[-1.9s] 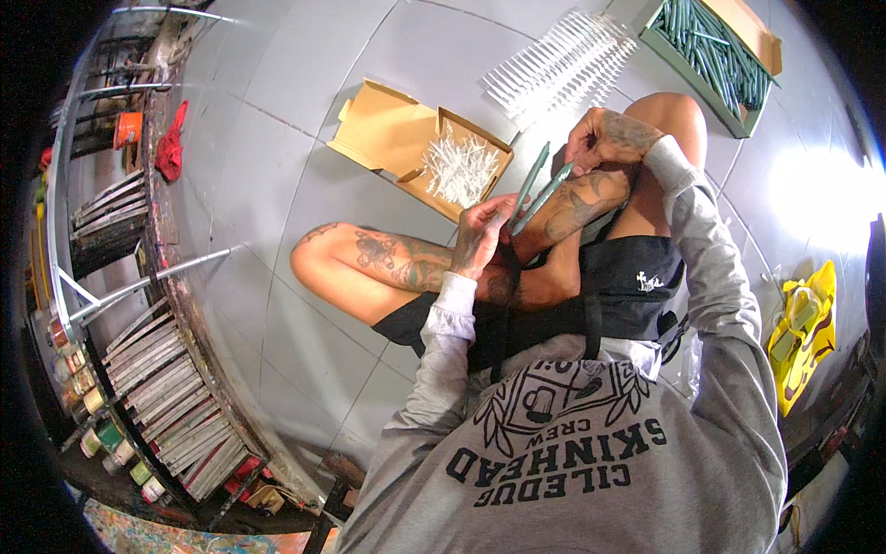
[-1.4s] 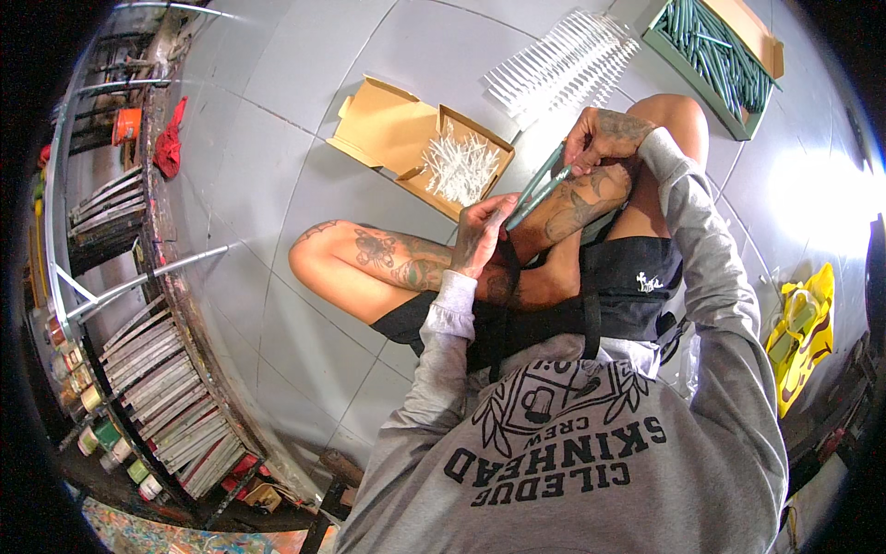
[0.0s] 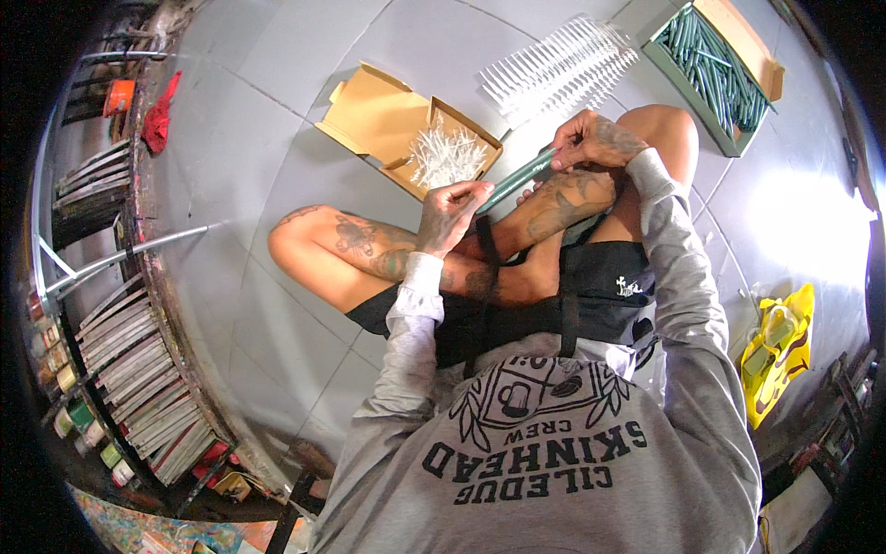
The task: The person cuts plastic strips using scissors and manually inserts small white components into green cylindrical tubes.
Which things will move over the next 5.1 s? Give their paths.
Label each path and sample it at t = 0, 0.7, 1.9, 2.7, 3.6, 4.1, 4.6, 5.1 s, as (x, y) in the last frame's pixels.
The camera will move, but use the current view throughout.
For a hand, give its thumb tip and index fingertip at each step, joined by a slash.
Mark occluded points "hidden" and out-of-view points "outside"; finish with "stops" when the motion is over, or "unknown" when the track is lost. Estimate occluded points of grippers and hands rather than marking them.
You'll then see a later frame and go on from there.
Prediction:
green pen: (514, 176) (514, 172) (473, 157) (456, 150) (462, 148) (473, 156) (558, 178) (584, 264)
green pen: (518, 183) (518, 180) (478, 163) (463, 160) (468, 159) (477, 163) (560, 185) (576, 272)
green pen: hidden hidden hidden (682, 165) (747, 203) (744, 204) (672, 225) (671, 236)
left hand: (492, 189)/(493, 188) (492, 192)/(493, 190) (445, 179)/(449, 182) (432, 177)/(436, 184) (437, 172)/(443, 180) (446, 179)/(447, 186) (518, 219)/(514, 214) (531, 269)/(526, 263)
right hand: (555, 165)/(559, 159) (555, 163)/(555, 156) (708, 198)/(707, 195) (673, 182)/(681, 187) (731, 219)/(755, 218) (727, 220)/(745, 215) (666, 238)/(677, 241) (603, 273)/(589, 264)

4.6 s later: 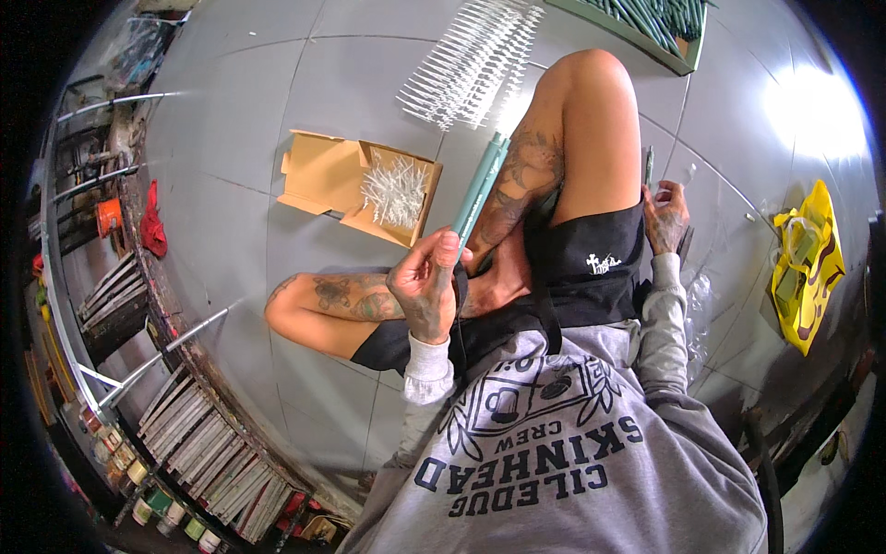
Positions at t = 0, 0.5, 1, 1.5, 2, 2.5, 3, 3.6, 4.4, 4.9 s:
green pen: (476, 184) (528, 257) (449, 177) (459, 180) (472, 184) stops
green pen: (486, 187) (536, 266) (582, 270) (569, 237) (576, 226) (566, 216) stops
crumpled clear plastic wrapper: (698, 319) (698, 319) (698, 319) (698, 319) (698, 319) (712, 334) (723, 330) (740, 354) stops
black scissors: (671, 285) (671, 285) (671, 285) (671, 285) (671, 285) (671, 285) (671, 285) (670, 286) (646, 287) (646, 287)
left hand: (450, 239)/(453, 232) (488, 278)/(487, 270) (439, 198)/(439, 204) (442, 207)/(432, 204) (584, 253)/(581, 231) (575, 230)/(574, 219) stops
right hand: (647, 187)/(660, 186) (560, 261)/(547, 254) (617, 265)/(599, 263) (608, 256)/(595, 248) (607, 255)/(595, 241) (675, 298)/(691, 292) (711, 341)/(716, 342) (635, 310)/(659, 312) (694, 300)/(699, 298) (697, 294)/(698, 295)

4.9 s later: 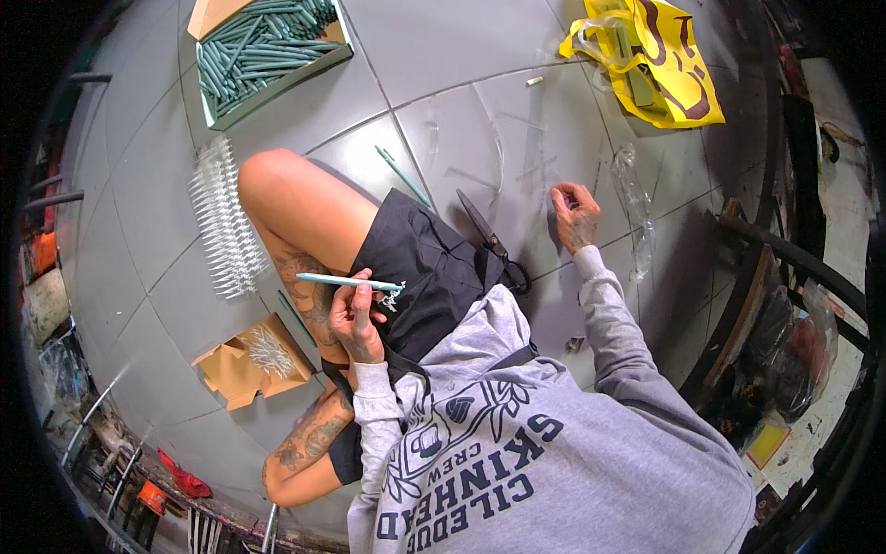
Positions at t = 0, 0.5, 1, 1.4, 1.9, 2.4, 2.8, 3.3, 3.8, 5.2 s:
green pen: (349, 281) (349, 281) (351, 281) (352, 280) (348, 275) (335, 269) (337, 269) (336, 269) (337, 271) (397, 138)
green pen: (403, 175) (403, 175) (403, 175) (403, 175) (390, 171) (344, 244) (337, 249) (336, 246) (331, 247) (434, 162)
left hand: (361, 285)/(363, 275) (361, 287)/(363, 276) (361, 286)/(362, 275) (363, 285)/(363, 274) (359, 285)/(361, 268) (353, 306)/(359, 277) (356, 307)/(360, 276) (356, 310)/(361, 277) (356, 312)/(362, 277) (405, 150)/(375, 143)
right hand: (557, 190)/(559, 189) (591, 228)/(595, 231) (647, 239)/(659, 233) (457, 200)/(462, 190) (405, 192)/(412, 196) (389, 289)/(386, 285) (391, 299)/(390, 289) (395, 297)/(391, 288) (395, 302)/(391, 291) (445, 189)/(453, 188)

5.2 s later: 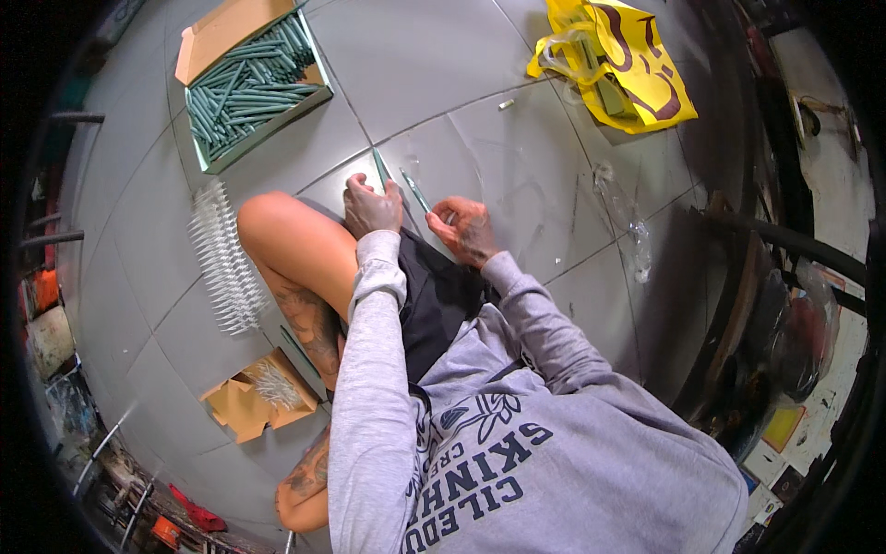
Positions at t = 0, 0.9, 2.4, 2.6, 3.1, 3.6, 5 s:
green pen: (295, 346) (295, 346) (310, 336) (320, 321) (300, 405) (325, 477) (267, 461)
green pen: (417, 194) (410, 215) stops
left hand: (390, 184)/(361, 178) (272, 349)/(266, 342) (339, 358)/(331, 357) (347, 341)/(339, 341) (339, 417)/(331, 411) (358, 477)/(355, 474) (279, 442)/(280, 432)
right hand: (431, 218)/(438, 216) (437, 193)/(426, 192) (370, 259)/(361, 250) (331, 293)/(318, 290) (269, 364)/(262, 364) (273, 371)/(269, 362) (270, 405)/(275, 401)

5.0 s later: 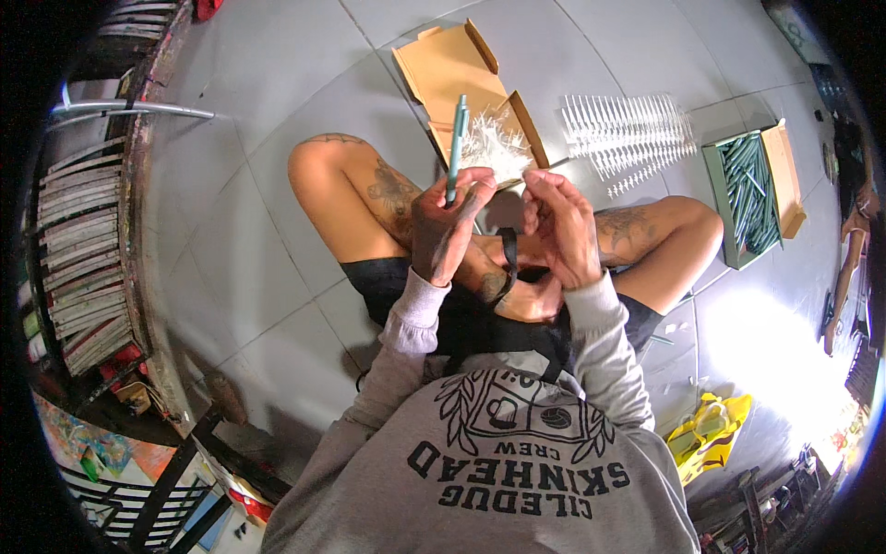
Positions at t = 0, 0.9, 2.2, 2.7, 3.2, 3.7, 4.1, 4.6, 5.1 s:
green pen: (455, 150) (537, 212) stops
clear plastic strip with white print: (512, 183) (649, 243) (638, 301) (658, 303) (665, 295) (642, 309) (650, 325) stops
left hand: (489, 182)/(489, 178) (524, 225)/(511, 214) (611, 328)/(598, 313) (635, 326)/(639, 324) (622, 324)/(635, 325) (619, 303)/(616, 291) (638, 334)/(648, 312) (634, 343)/(645, 317) (637, 344)/(637, 322)
right hand: (538, 179)/(528, 179) (643, 287)/(637, 280) (665, 296)/(667, 279) (627, 337)/(647, 348) (623, 338)/(651, 340) (662, 315)/(660, 311) (645, 326)/(662, 323) (642, 333)/(660, 333) (638, 338)/(656, 333)

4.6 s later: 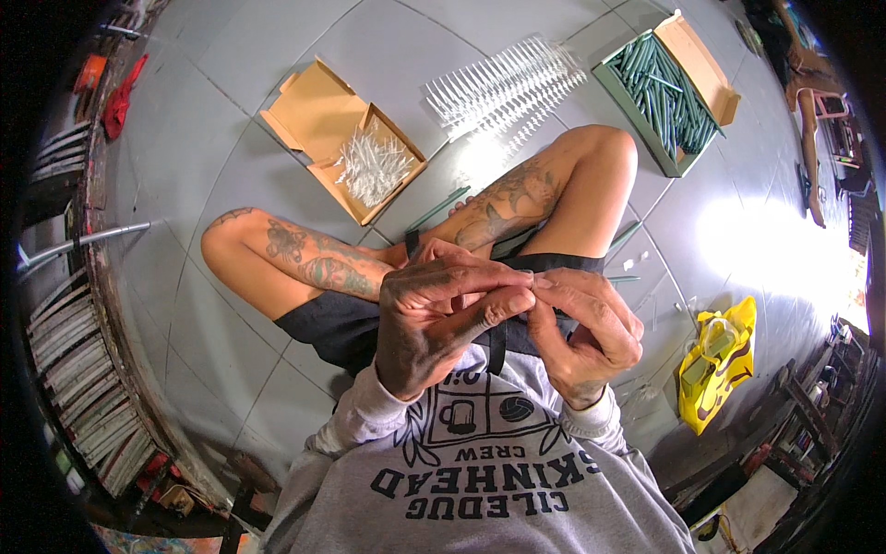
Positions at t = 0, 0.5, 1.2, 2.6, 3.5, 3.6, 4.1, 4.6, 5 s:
clear plastic strip with white print: (533, 285) (531, 288) (507, 297) (516, 297) (536, 297) (534, 297) (536, 303) stops
left hand: (522, 308)/(522, 276) (524, 308)/(518, 284) (508, 328)/(490, 295) (517, 311)/(505, 300) (518, 317)/(534, 302) (517, 317)/(534, 300) (521, 333)/(537, 311) (511, 326)/(532, 309) (511, 323)/(535, 303)
right hand: (535, 292)/(547, 287) (532, 300)/(545, 288) (518, 317)/(528, 301) (525, 319)/(530, 304) (539, 315)/(540, 302) (537, 313)/(537, 300) (536, 306)/(534, 298) (570, 313)/(546, 303) (544, 313)/(534, 302)

